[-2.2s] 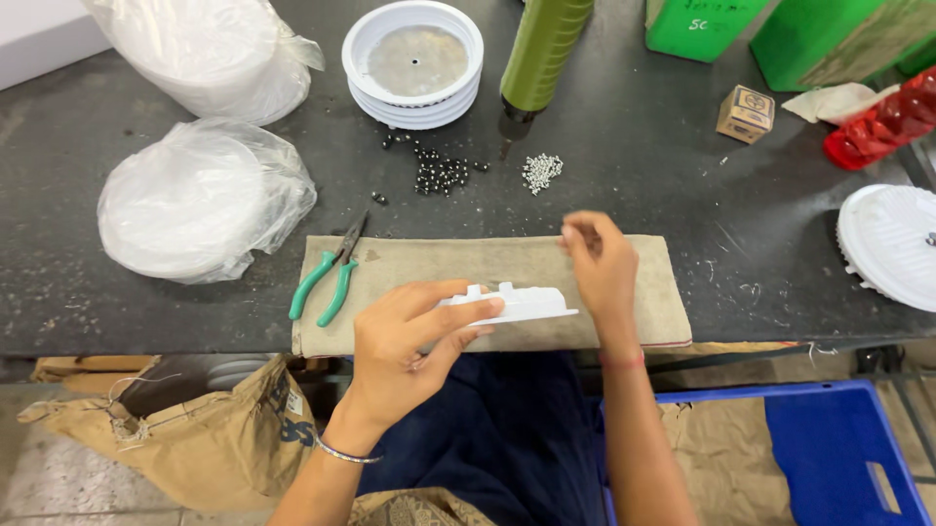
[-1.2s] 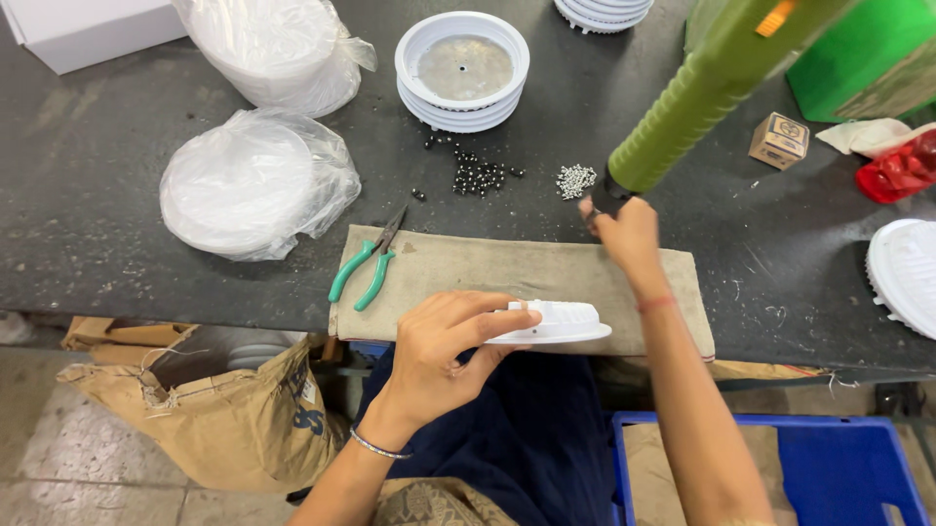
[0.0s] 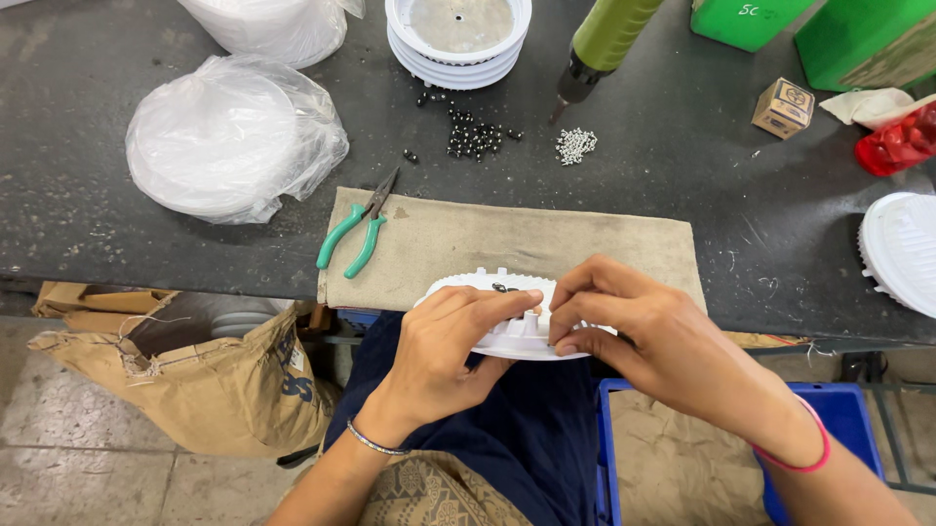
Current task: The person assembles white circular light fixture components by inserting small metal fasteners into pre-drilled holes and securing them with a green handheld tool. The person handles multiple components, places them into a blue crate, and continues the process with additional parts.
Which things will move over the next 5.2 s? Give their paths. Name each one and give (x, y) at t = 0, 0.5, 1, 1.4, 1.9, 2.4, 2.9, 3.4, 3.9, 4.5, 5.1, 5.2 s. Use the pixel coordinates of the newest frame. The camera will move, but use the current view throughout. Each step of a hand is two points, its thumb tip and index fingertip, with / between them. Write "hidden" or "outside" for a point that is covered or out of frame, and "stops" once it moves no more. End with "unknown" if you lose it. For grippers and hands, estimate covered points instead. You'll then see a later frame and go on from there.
white round light fixture with diffuser: (509, 316) (509, 318) (534, 305) (539, 294) (544, 298) (539, 301) (541, 302) (536, 301) (534, 319) (507, 310) (526, 310) (526, 309)
green electric screwdriver: (607, 37) (607, 37) (607, 37) outside (838, 277) (849, 260) (842, 268) (813, 262) (736, 66) stops
left hand: (515, 348)/(532, 294) (516, 349)/(532, 294) (512, 327)/(526, 287) (517, 318)/(527, 285) (513, 323)/(543, 291) (521, 326)/(549, 294) (522, 328)/(550, 297) (514, 325)/(539, 294) (509, 334)/(519, 273) (501, 331)/(515, 263) stops
right hand: (574, 344)/(561, 339) (566, 339)/(556, 330) (642, 239)/(657, 212) (644, 17)/outside outside/(798, 275) (852, 244)/(744, 270) (843, 254)/(740, 277) (871, 233)/(758, 264) (666, 168)/(736, 118) (562, 349)/(529, 332) (586, 337)/(579, 313) (579, 341)/(568, 317)

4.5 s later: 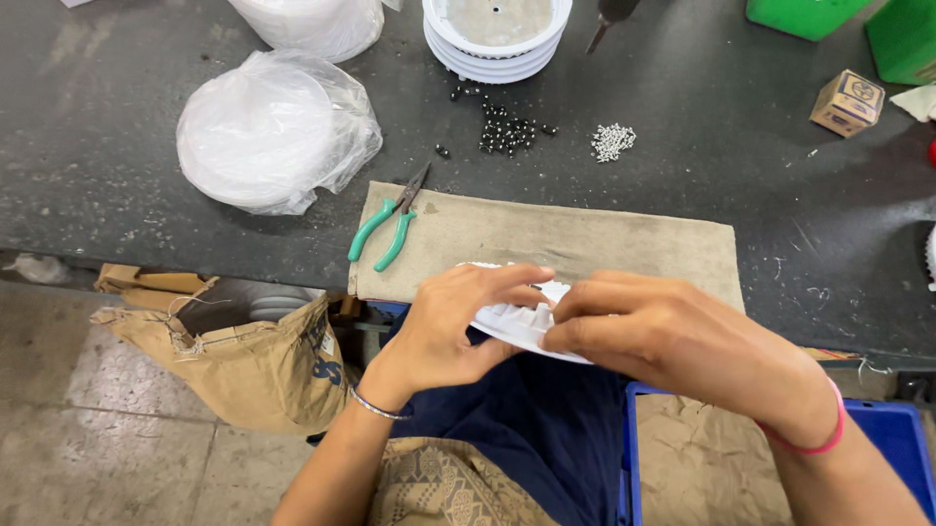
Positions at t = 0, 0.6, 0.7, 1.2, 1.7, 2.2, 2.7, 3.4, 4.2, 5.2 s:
white round light fixture with diffuser: (529, 316) (549, 316) (549, 315) (540, 316) (538, 313) (539, 312) (557, 306) (559, 297) (559, 302) (551, 296)
green electric screwdriver: (616, 12) (616, 12) (616, 12) (616, 12) (616, 12) (616, 12) (616, 12) (859, 295) (875, 284) (923, 144)
left hand: (522, 336)/(540, 269) (525, 333)/(540, 270) (526, 333)/(541, 271) (529, 333)/(541, 273) (529, 330)/(539, 269) (534, 328)/(540, 264) (538, 325)/(543, 273) (538, 321)/(557, 294) (539, 324)/(560, 296) (536, 315)/(543, 253)
right hand: (583, 358)/(551, 339) (610, 346)/(603, 322) (603, 350)/(592, 326) (589, 347)/(571, 328) (587, 342)/(570, 323) (585, 337)/(570, 323) (706, 216)/(719, 180) outside/(877, 264) (863, 236)/(811, 279) (803, 107)/(797, 164)

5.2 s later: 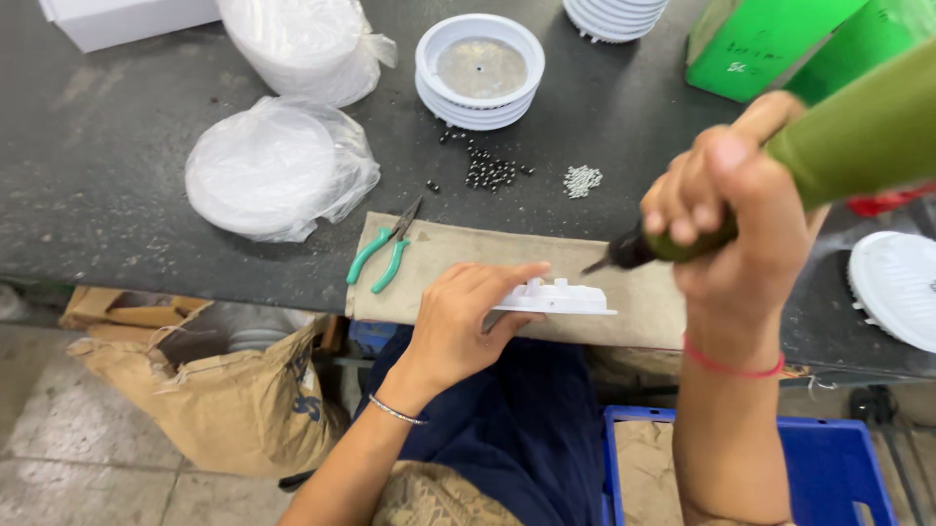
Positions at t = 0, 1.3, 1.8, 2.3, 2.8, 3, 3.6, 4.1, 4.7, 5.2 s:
white round light fixture with diffuser: (547, 298) (539, 304) (518, 311) (551, 292) (548, 285) (548, 284) (551, 285) (547, 292) (551, 295) (543, 310)
green electric screwdriver: (797, 168) (630, 36) stops
left hand: (534, 317)/(541, 261) (531, 318)/(547, 291) (501, 329)/(524, 309) (519, 308)/(540, 284) (522, 304)/(541, 275) (524, 303)/(540, 274) (524, 303)/(541, 274) (515, 310)/(537, 283) (517, 315)/(541, 287) (527, 333)/(548, 311)
right hand: (725, 145)/(726, 184) (565, 318)/(560, 277) (554, 348)/(564, 297) (639, 218)/(646, 207) (567, 170)/(570, 167) (582, 167)/(583, 165) (580, 192)/(578, 188) (574, 185)/(575, 184) (600, 211)/(601, 206) (612, 238)/(610, 229)

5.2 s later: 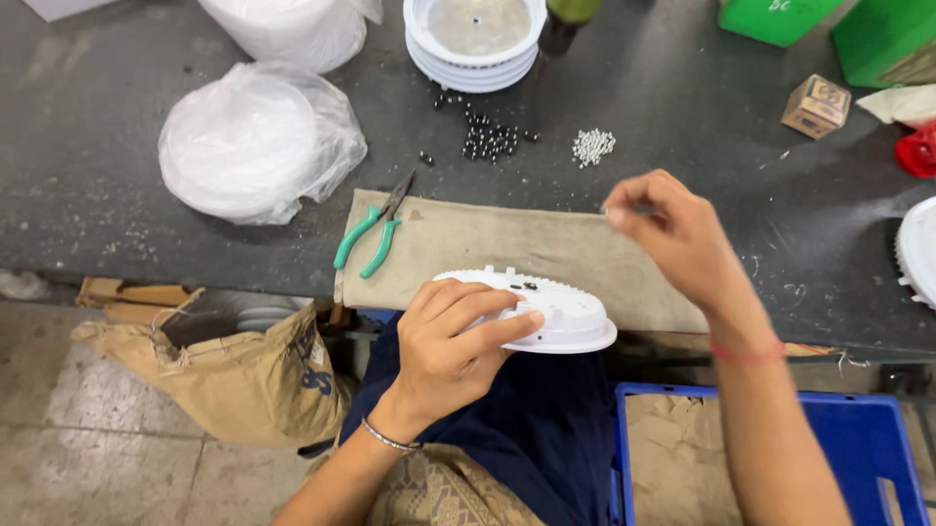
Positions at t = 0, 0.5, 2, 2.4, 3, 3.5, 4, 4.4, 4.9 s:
white round light fixture with diffuser: (529, 311) (515, 330) (509, 318) (520, 316) (535, 313) (521, 311) (513, 310) stops
green electric screwdriver: (567, 15) (567, 15) (567, 15) (567, 15) (781, 79) (605, 41) stops
left hand: (512, 336)/(533, 315) (519, 352)/(535, 314) (515, 338)/(517, 297) (510, 334)/(524, 313) (512, 331)/(539, 316) (511, 316)/(501, 282) (510, 319)/(507, 282) (516, 316)/(506, 278) (508, 318)/(514, 285)
right hand: (616, 220)/(613, 210) (588, 363)/(563, 355) (562, 334)/(548, 325) (572, 324)/(556, 314) (676, 84)/(747, 37) (578, 299)/(565, 280) (561, 334)/(547, 316) (561, 328)/(546, 314) (559, 324)/(542, 308)

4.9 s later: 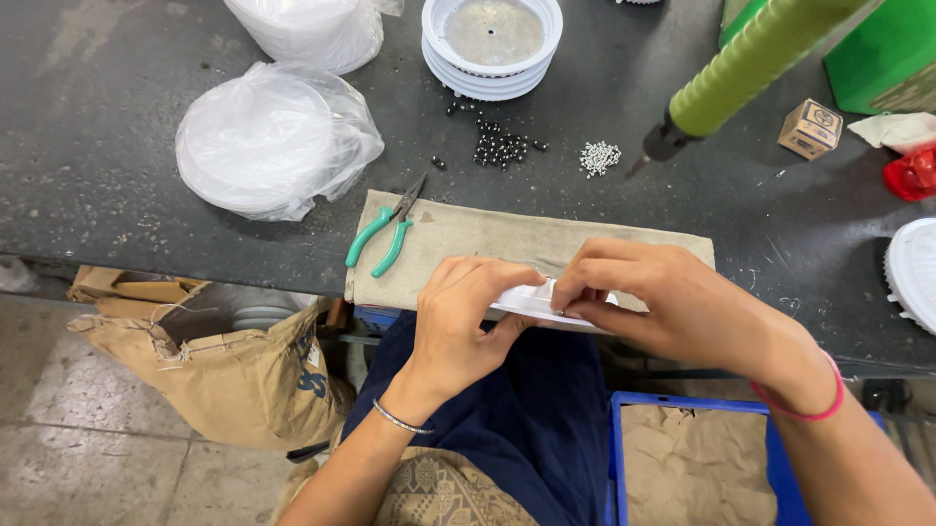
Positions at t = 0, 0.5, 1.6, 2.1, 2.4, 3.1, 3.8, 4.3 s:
white round light fixture with diffuser: (532, 301) (556, 299) (538, 298) (534, 302) (534, 304) (545, 302) (548, 295) (558, 294)
green electric screwdriver: (746, 66) (746, 66) (746, 66) (746, 66) (746, 66) (746, 66) (746, 66) (735, 46)
right hand: (579, 319)/(563, 303) (739, 171)/(774, 169) (583, 316)/(567, 301) (577, 317)/(559, 303) (580, 321)/(561, 304) (584, 320)/(570, 307) (585, 305)/(575, 288) (684, 59)/(734, 23)

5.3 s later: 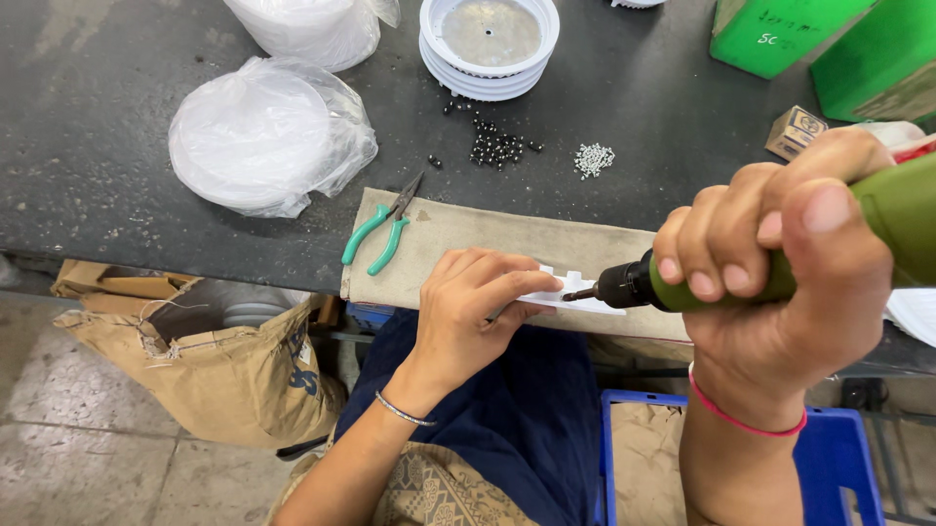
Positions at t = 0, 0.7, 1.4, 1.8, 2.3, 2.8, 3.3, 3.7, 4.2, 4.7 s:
white round light fixture with diffuser: (553, 292) (550, 288) (550, 293) (520, 282) (543, 290) (712, 276) (794, 240) stops
green electric screwdriver: (804, 248) (820, 239) (862, 123) (782, 49) stops
white round housing with metal plate: (488, 29) (488, 29) (488, 29) (488, 29) (488, 29) (488, 29) (488, 29) (488, 29) (499, 27) (495, 7)
left hand: (531, 305)/(549, 279) (539, 298)/(532, 248) (533, 305)/(536, 263) (498, 278)/(478, 236) (518, 268)/(504, 235) (563, 329)/(568, 275) (529, 366)/(542, 354) (573, 338)/(584, 325) (519, 82)/outside (539, 5)/outside
right hand: (814, 207)/(782, 254) (781, 197)/(761, 249) (754, 102)/(759, 145) (702, 186)/(724, 137) (617, 320)/(622, 283) (753, 319)/(730, 307) (769, 322)/(784, 311) (690, 223)/(704, 209) (665, 216)/(669, 210) (668, 218)/(671, 212)

